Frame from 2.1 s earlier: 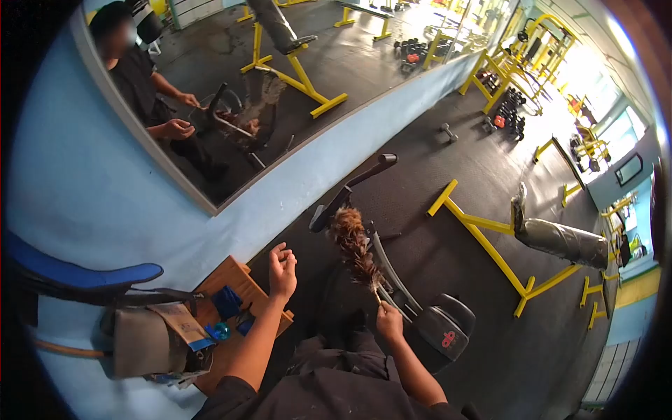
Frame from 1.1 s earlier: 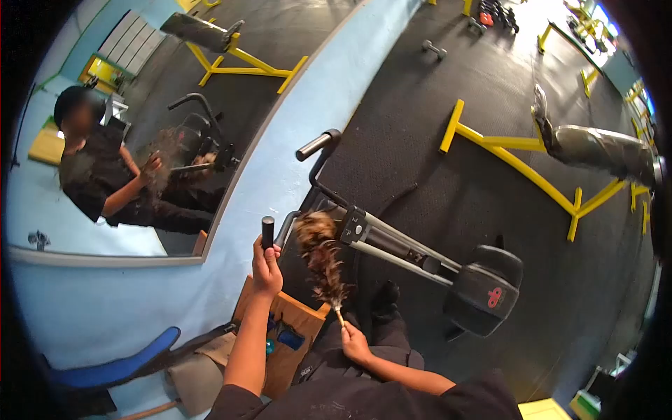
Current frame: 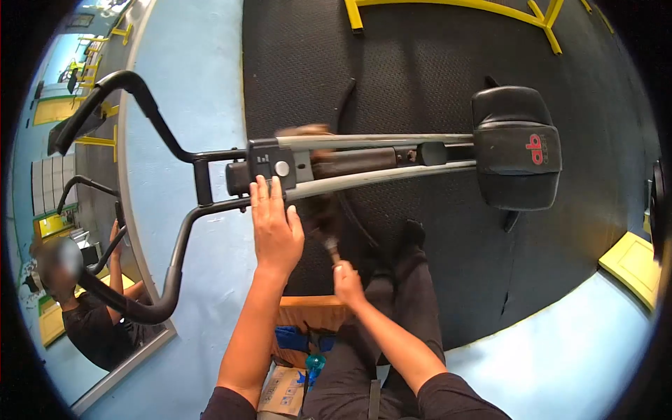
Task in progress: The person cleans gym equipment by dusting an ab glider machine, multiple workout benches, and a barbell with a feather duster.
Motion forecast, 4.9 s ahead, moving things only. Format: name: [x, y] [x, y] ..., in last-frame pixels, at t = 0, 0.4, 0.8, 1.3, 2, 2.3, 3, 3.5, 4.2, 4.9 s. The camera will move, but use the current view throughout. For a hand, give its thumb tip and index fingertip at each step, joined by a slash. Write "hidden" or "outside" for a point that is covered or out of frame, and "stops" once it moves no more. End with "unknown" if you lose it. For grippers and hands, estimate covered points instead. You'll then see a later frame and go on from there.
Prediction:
brown feather duster: [320, 194] [406, 189] [426, 204] [446, 202] [488, 218] [499, 228] [439, 164] [453, 153] [452, 159] [326, 168]
left hand: [290, 210]/[275, 179] [322, 220]/[310, 188] [349, 217]/[343, 182] [402, 209]/[408, 182] [396, 192]/[404, 169] [415, 206]/[423, 177] [311, 211]/[294, 173] [269, 191]/[235, 172] [272, 193]/[237, 170] [224, 184]/[248, 180]
right hand: [338, 267]/[336, 265] [402, 249]/[400, 248] [431, 271]/[429, 269] [454, 255]/[453, 251] [485, 233]/[483, 233] [491, 268]/[488, 270] [460, 253]/[455, 253] [452, 219]/[450, 222] [444, 227]/[445, 220] [334, 276]/[338, 258]

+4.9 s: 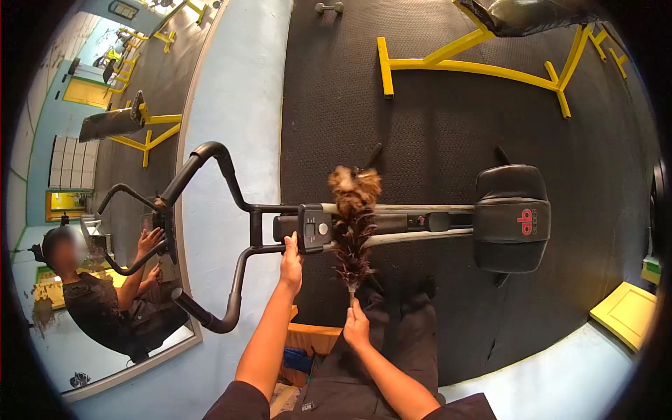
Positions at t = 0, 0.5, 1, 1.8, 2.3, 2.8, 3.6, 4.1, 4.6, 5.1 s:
brown feather duster: [354, 231] [306, 221] [388, 276] [485, 253] [524, 232] [544, 196] [564, 239] [557, 249] [546, 259] [536, 264]
left hand: [284, 238]/[296, 233] [270, 246]/[286, 241] [299, 264]/[288, 251] [455, 296]/[451, 281] [505, 280]/[500, 267] [482, 263]/[474, 250] [543, 235]/[546, 212] [540, 238]/[545, 216] [539, 236]/[544, 216] [539, 226]/[542, 204]
right hand: [349, 310]/[354, 297] [351, 306]/[348, 289] [432, 328]/[431, 319] [507, 303]/[505, 302] [539, 287]/[536, 283] [554, 259]/[552, 255] [558, 276]/[554, 276] [561, 294]/[559, 291] [556, 293]/[553, 294] [549, 288]/[547, 290]

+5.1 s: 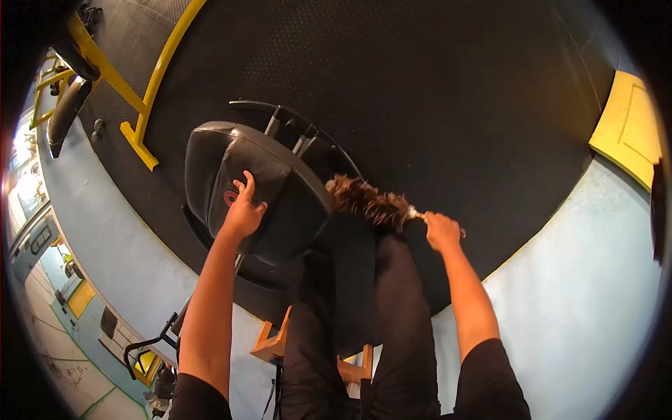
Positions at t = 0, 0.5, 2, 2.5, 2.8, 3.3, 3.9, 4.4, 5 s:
brown feather duster: [368, 203] [342, 178] [240, 101] [332, 187] [320, 165] outside hidden hidden hidden
left hand: [263, 207]/[246, 170] [258, 205]/[244, 169] [252, 209]/[246, 175] [243, 218]/[239, 189] [200, 278]/[201, 264] [172, 273]/[174, 252] [103, 200]/[123, 198] [64, 175]/[77, 166] [35, 148]/[38, 149]
right hand: [427, 218]/[428, 218] [401, 191]/[401, 191] [286, 79]/[288, 77] [411, 224]/[412, 209] [471, 309]/[486, 296] [531, 64]/[503, 134] unknown

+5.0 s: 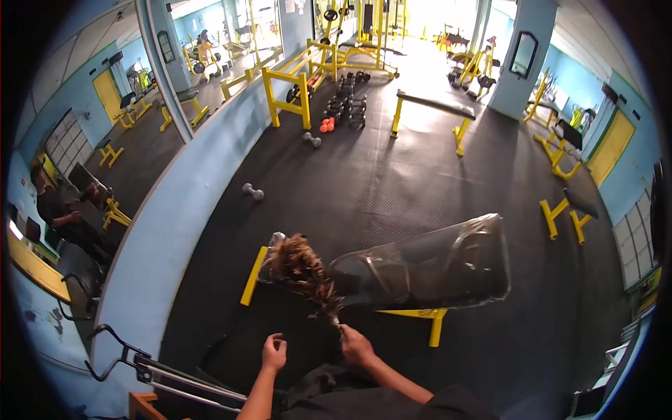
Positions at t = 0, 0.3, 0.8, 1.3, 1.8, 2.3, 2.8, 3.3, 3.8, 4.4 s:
brown feather duster: [310, 278] [327, 271] [378, 261] [353, 250] [320, 283] [387, 283] [479, 266] [344, 256] [348, 228] [506, 275]
left hand: [284, 342]/[280, 335] [274, 310]/[268, 298] [273, 283]/[267, 265] [267, 280]/[268, 266] [266, 280]/[269, 268] [265, 277]/[268, 267] [266, 272]/[269, 267] [269, 269]/[269, 265] [272, 257]/[270, 261] [296, 272]/[298, 270]
right hand: [343, 335]/[341, 328] [352, 326]/[351, 318] [363, 328]/[375, 313] [341, 295]/[349, 289] [315, 338]/[323, 325] [365, 353]/[375, 340] [449, 352]/[464, 338] [352, 307]/[354, 297] [359, 249]/[361, 255] [446, 327]/[464, 324]

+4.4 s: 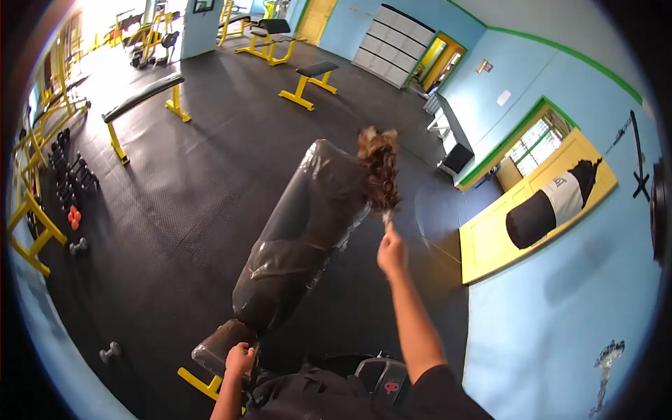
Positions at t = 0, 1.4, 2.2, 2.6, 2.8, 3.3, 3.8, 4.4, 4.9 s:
brown feather duster: [381, 173] [311, 207] [199, 339] [248, 335] [215, 353] [216, 358] [206, 327] [224, 389] [267, 354]
left hand: [252, 350]/[246, 347] [264, 340]/[253, 329] [206, 367]/[176, 356] [217, 367]/[192, 361] [212, 364]/[196, 358] [198, 365]/[197, 362] [197, 385]/[195, 381] [193, 384]/[195, 386] [228, 382]/[213, 371]
right hand: [387, 236]/[390, 222] [351, 296]/[352, 280] [254, 370]/[251, 365] [284, 377]/[283, 371] [273, 391]/[271, 386] [277, 389]/[272, 384] [231, 317]/[237, 312] [260, 367]/[259, 363] [305, 345]/[310, 344]

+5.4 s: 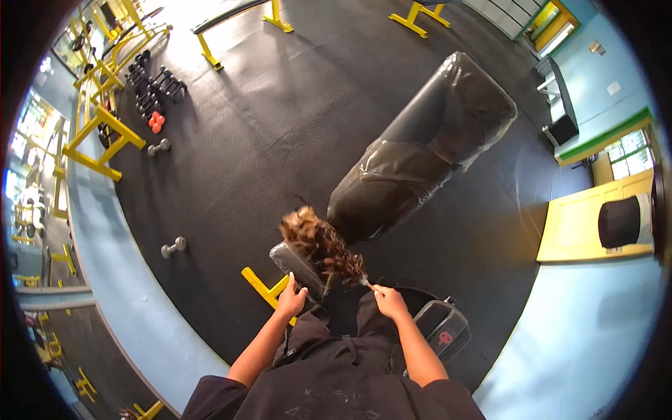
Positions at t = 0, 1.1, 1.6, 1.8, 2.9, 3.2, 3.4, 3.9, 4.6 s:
brown feather duster: [323, 247] [485, 166] [475, 142] [463, 124] [431, 146] [445, 118] [452, 99] [435, 118] [442, 147]
left hand: [306, 289]/[289, 272] [500, 147]/[504, 121] [504, 133]/[508, 112] [508, 165]/[511, 152] [466, 164]/[452, 150] [466, 145]/[452, 138] [471, 138]/[460, 133] [470, 136]/[459, 129] [473, 137]/[460, 124]
right hand: [377, 292]/[375, 287] [493, 227]/[489, 226] [491, 180]/[486, 179] [496, 172]/[489, 170] [453, 164]/[451, 168] [463, 115]/[464, 118] [457, 89]/[459, 91] [444, 104]/[446, 103] [458, 139]/[458, 140]

